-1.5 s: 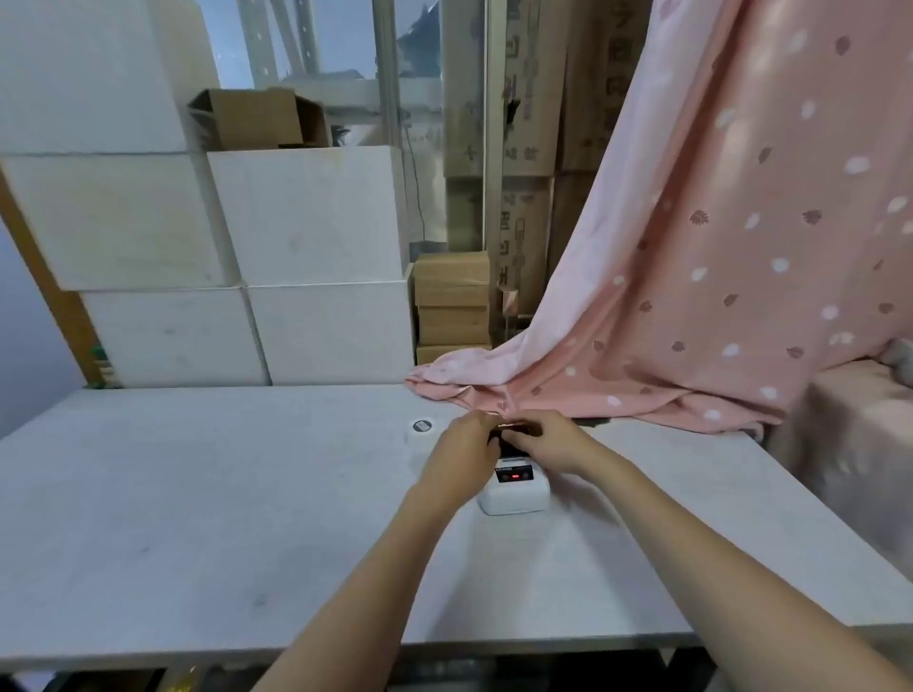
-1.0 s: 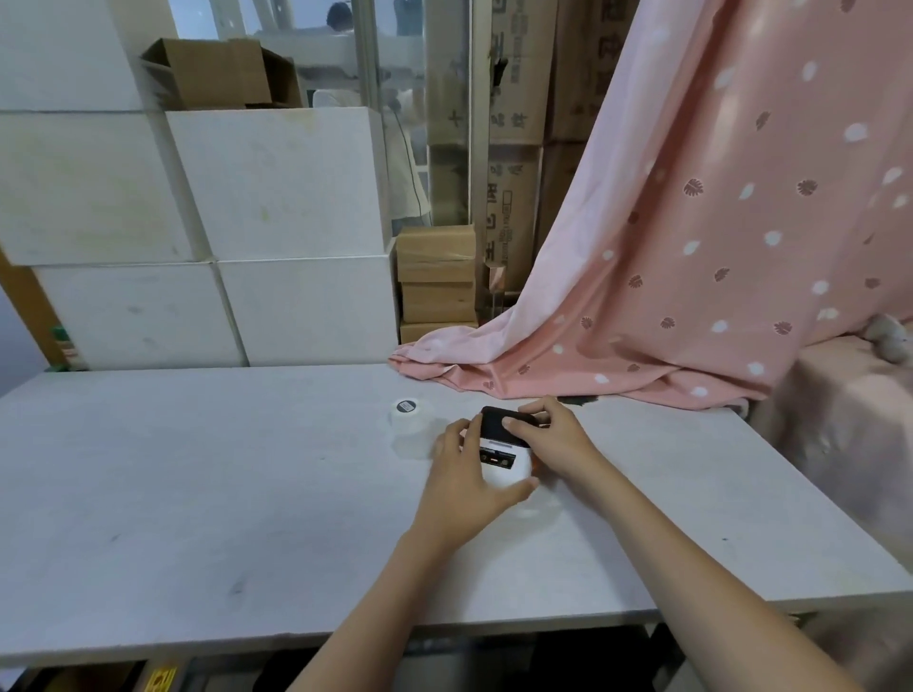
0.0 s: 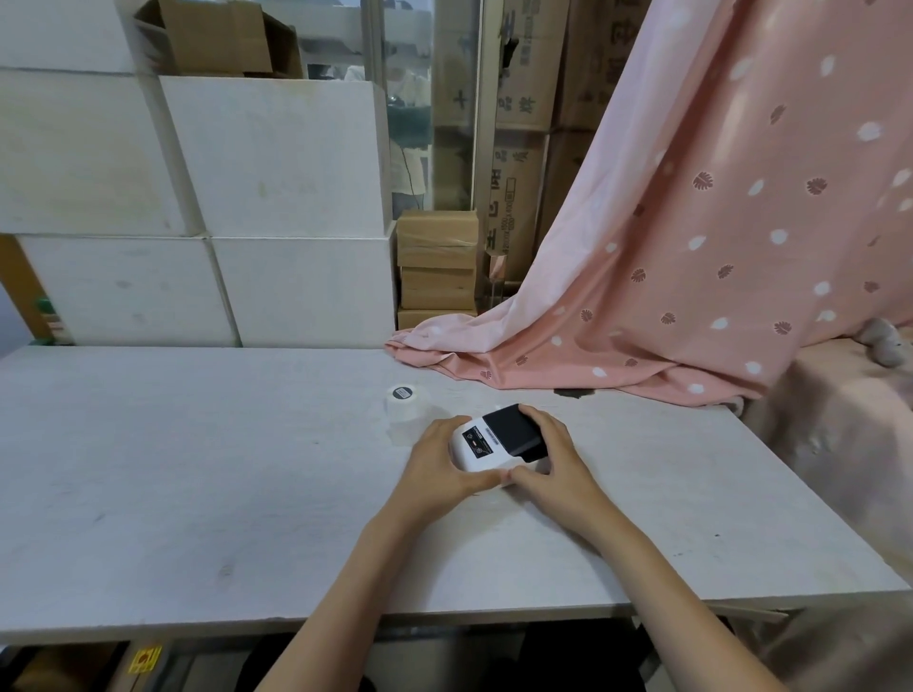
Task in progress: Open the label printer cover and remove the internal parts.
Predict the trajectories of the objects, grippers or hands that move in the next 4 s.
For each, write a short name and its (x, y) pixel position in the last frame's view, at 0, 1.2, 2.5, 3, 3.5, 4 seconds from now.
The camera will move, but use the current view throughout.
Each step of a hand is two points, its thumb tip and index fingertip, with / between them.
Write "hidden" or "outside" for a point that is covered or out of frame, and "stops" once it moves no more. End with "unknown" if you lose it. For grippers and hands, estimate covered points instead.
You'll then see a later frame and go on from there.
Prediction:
white label printer with black lid: (498, 442) (498, 444) (514, 445) (542, 473) stops
left hand: (511, 471)/(485, 423) (514, 474)/(487, 429) (521, 486)/(493, 431) (513, 510)/(519, 450) (504, 476)/(511, 457) (502, 476)/(509, 461)
right hand: (507, 472)/(518, 406) (508, 476)/(517, 407) (558, 436)/(547, 419) (525, 400)/(546, 427) (536, 443)/(522, 448) (528, 461)/(515, 460)

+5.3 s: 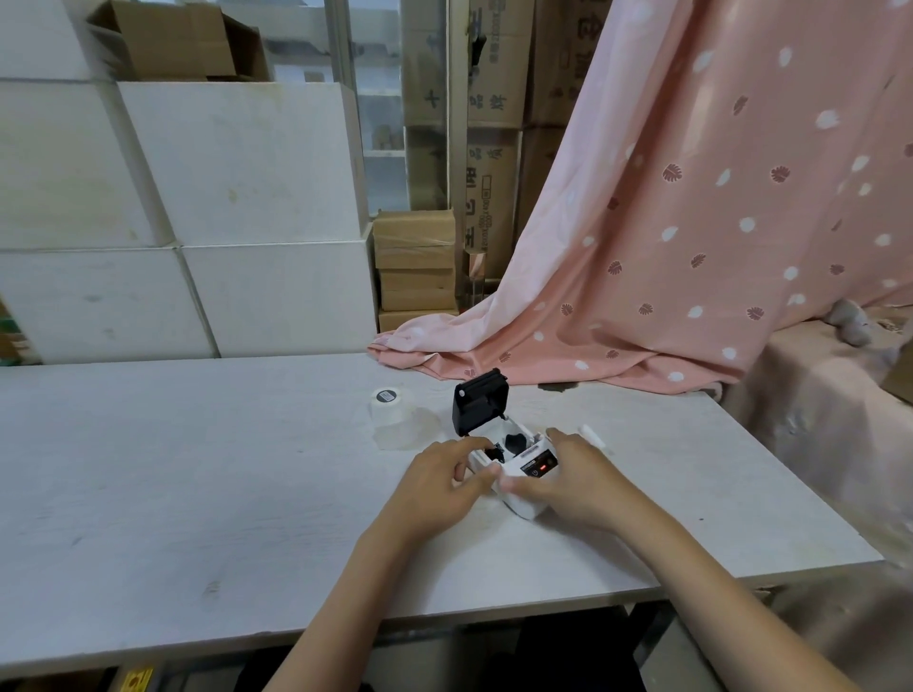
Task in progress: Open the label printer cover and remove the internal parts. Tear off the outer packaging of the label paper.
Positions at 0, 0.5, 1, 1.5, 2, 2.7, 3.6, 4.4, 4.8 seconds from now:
white label printer with black lid: (514, 457) (499, 453) (484, 466) stops
white label paper roll: (387, 402) (387, 402) (387, 402) (386, 401) (380, 404) (384, 382) (424, 384) (427, 382) (433, 381)
left hand: (495, 460)/(495, 446) (474, 445)/(484, 432) (376, 421)/(370, 383) (371, 416)/(383, 379) (386, 419)/(381, 394) (402, 401)/(381, 374) (437, 407)/(423, 363) (442, 402)/(429, 360) (431, 405)/(419, 364)
right hand: (499, 477)/(537, 461) (477, 451)/(531, 456) (437, 429)/(435, 413) (419, 408)/(415, 401) (393, 401)/(400, 414) (410, 371)/(417, 401) (404, 382)/(410, 380) (402, 366)/(401, 381) (428, 362)/(409, 361)

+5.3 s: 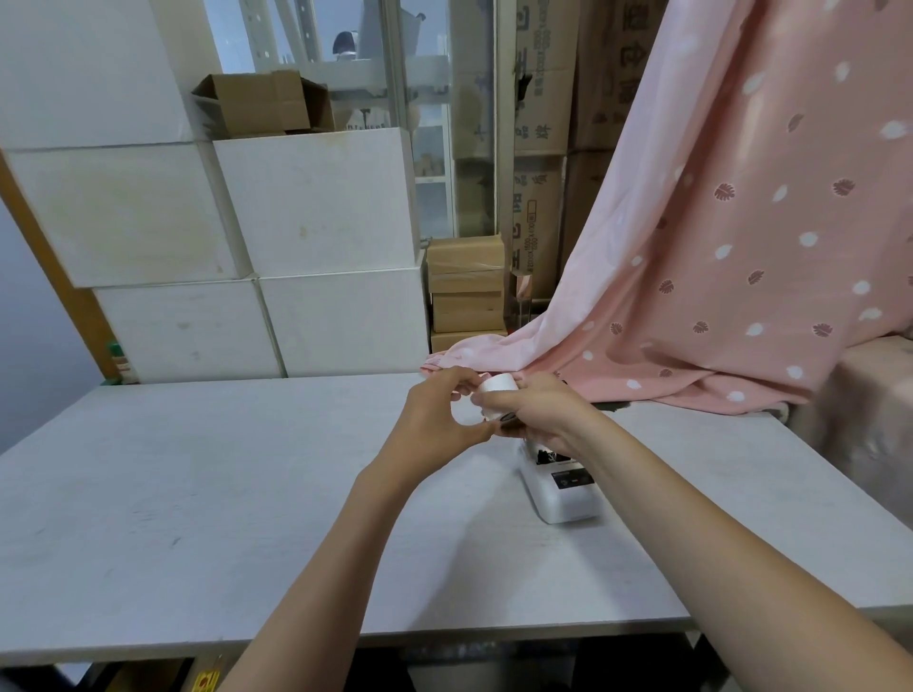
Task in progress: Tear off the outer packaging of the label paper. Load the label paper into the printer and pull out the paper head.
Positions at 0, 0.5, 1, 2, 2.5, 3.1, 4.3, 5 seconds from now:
white label printer with black lid: (559, 474) (559, 474) (559, 474) (559, 474) (559, 474) (554, 469) (532, 464) (526, 466)
white label paper roll: (498, 395) (484, 383) (484, 378) (479, 398) (540, 399) (554, 429) (535, 448) (537, 449)
left hand: (498, 425)/(485, 386) (499, 406)/(480, 383) (498, 386)/(489, 377) (485, 402)/(497, 401) (492, 451)/(519, 426) (536, 477)/(533, 444) (520, 472)/(519, 455) (519, 479)/(531, 428)
right hand: (470, 400)/(473, 391) (505, 368)/(494, 384) (509, 378)/(500, 368) (490, 402)/(492, 379) (554, 395)/(555, 376) (568, 428)/(561, 407) (541, 450)/(530, 436) (541, 447)/(526, 438)

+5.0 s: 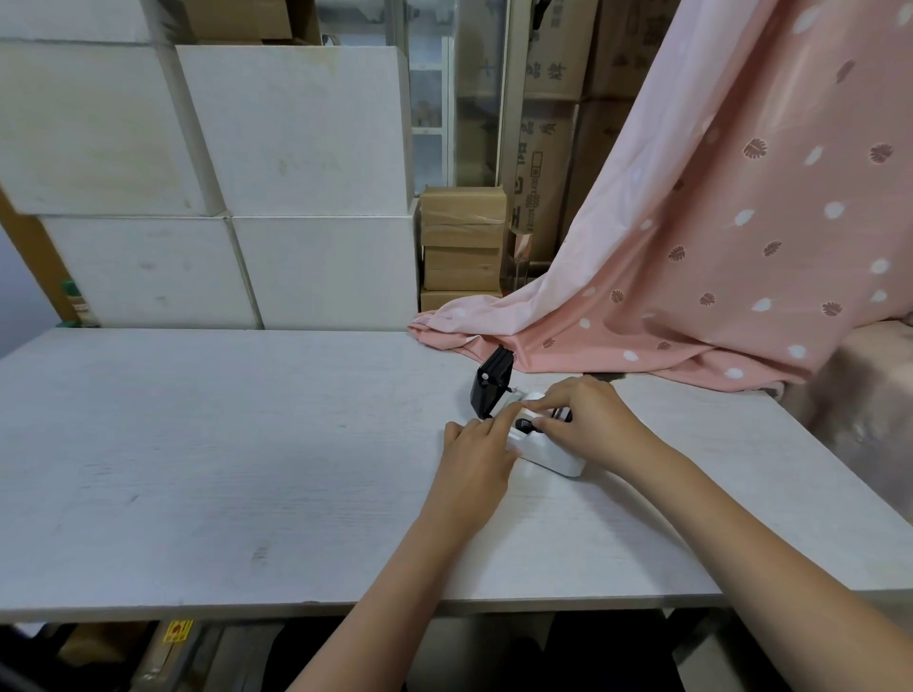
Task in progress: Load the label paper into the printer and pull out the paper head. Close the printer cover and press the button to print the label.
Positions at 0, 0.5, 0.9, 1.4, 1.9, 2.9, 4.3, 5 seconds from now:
white label printer with black lid: (534, 439) (539, 441) (550, 442) (557, 440) (572, 440) (588, 448) (577, 438) (572, 440)
left hand: (508, 448)/(525, 395) (509, 447)/(524, 398) (509, 448)/(528, 398) (477, 415)/(472, 398) (485, 421)/(470, 371) (509, 432)/(492, 372) (530, 450)/(537, 410) (575, 462)/(540, 424)
right hand: (534, 416)/(519, 405) (537, 417)/(537, 380) (534, 396)/(545, 409) (575, 421)/(573, 426) (601, 435)/(596, 437) (619, 437)/(615, 442) (605, 398)/(590, 423) (601, 435)/(571, 423)

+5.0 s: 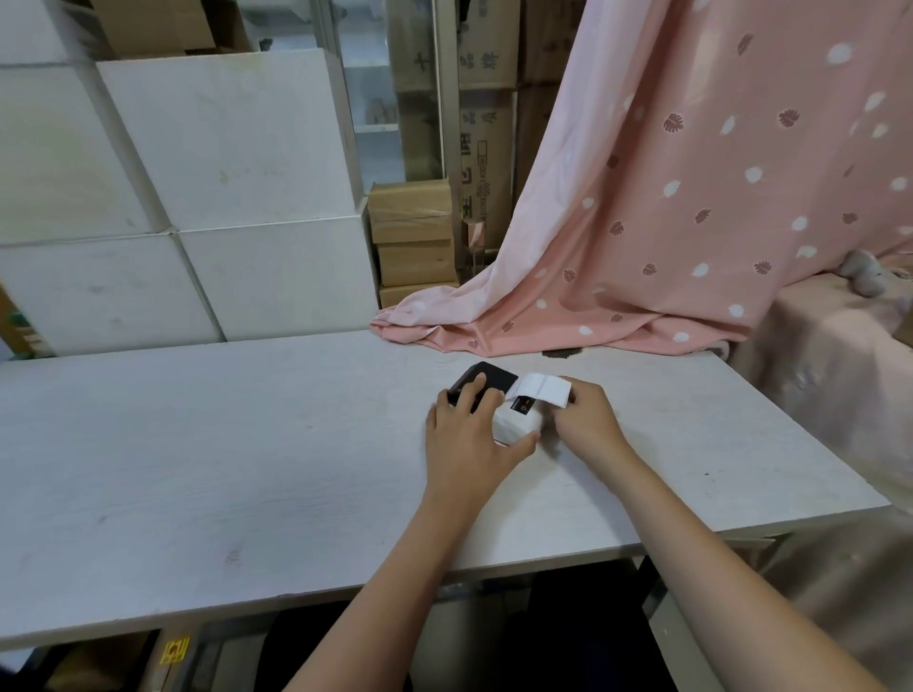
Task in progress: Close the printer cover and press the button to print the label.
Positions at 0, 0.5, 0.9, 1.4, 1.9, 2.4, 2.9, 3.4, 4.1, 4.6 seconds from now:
white label printer with black lid: (502, 410) (480, 414) (472, 415) stops
left hand: (533, 435)/(498, 404) (479, 417)/(449, 366) (446, 410)/(449, 371) (451, 402)/(447, 370) (448, 405)/(455, 366) (449, 403)/(456, 367) (448, 402)/(455, 366) (449, 403)/(456, 366) (452, 404)/(463, 366) (450, 405)/(464, 368)
right hand: (556, 407)/(528, 399) (513, 409)/(512, 404) (501, 405)/(477, 375) (485, 414)/(482, 375) (482, 410)/(484, 367) (486, 405)/(476, 371) (489, 408)/(479, 368) (485, 407)/(475, 369) stops

